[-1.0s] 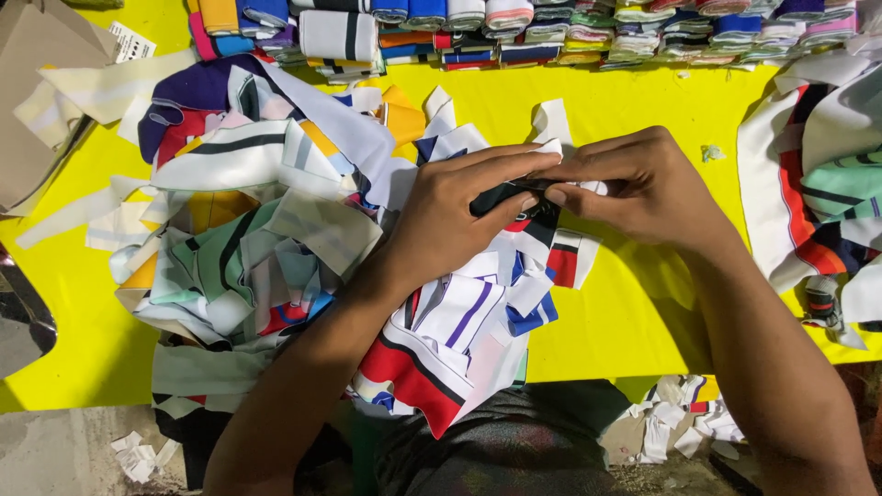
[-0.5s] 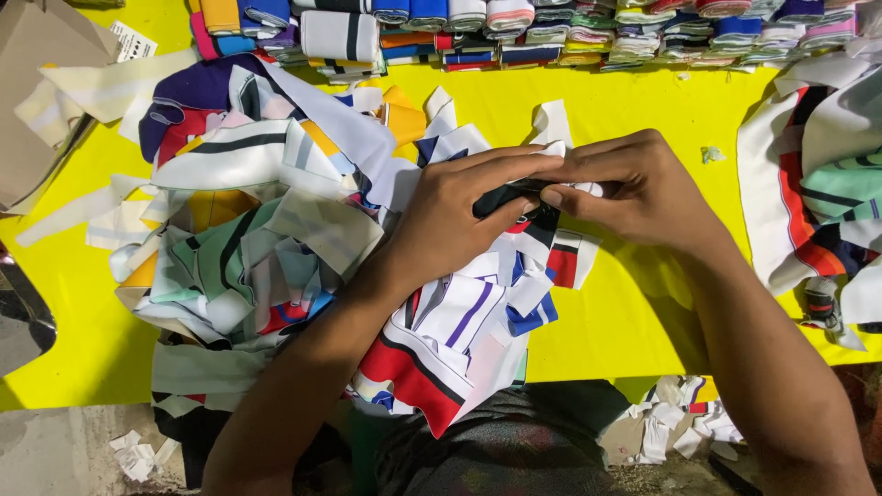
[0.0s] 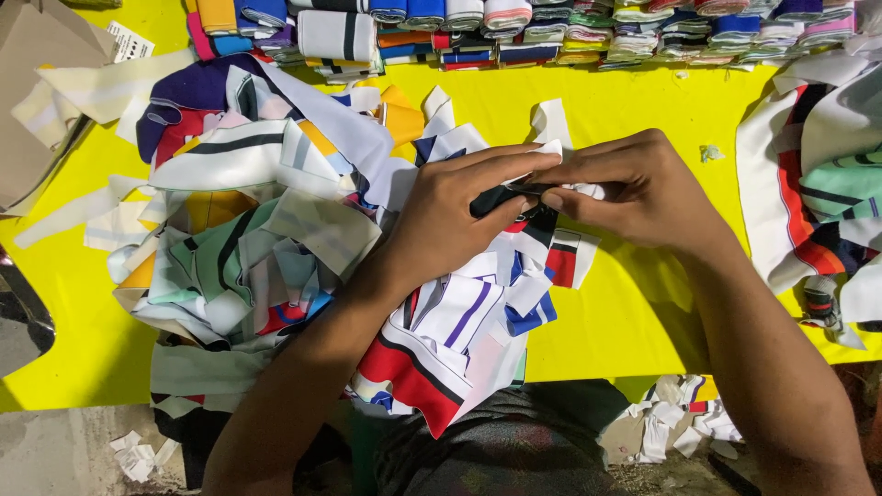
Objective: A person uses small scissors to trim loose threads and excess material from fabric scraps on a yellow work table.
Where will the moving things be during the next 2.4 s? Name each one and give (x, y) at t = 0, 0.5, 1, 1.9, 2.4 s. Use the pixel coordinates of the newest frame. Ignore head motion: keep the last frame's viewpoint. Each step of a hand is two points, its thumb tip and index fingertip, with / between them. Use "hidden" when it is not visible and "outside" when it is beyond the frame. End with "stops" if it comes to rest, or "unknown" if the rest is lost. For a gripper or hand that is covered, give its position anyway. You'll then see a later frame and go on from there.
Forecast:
small thread snips with cloth-wrapped handle: (575, 190) (584, 159) (649, 135) (610, 135) (595, 154)
black, red and white lettered fabric piece: (522, 209) (522, 201) stops
left hand: (529, 202)/(554, 154) (518, 178)/(527, 110) (511, 164)/(514, 143) (513, 177)/(525, 156) (516, 174)/(524, 142)
right hand: (548, 203)/(531, 183) (542, 179)/(533, 130) (603, 123)/(616, 121) (585, 137)/(591, 121) (583, 174)/(565, 130)

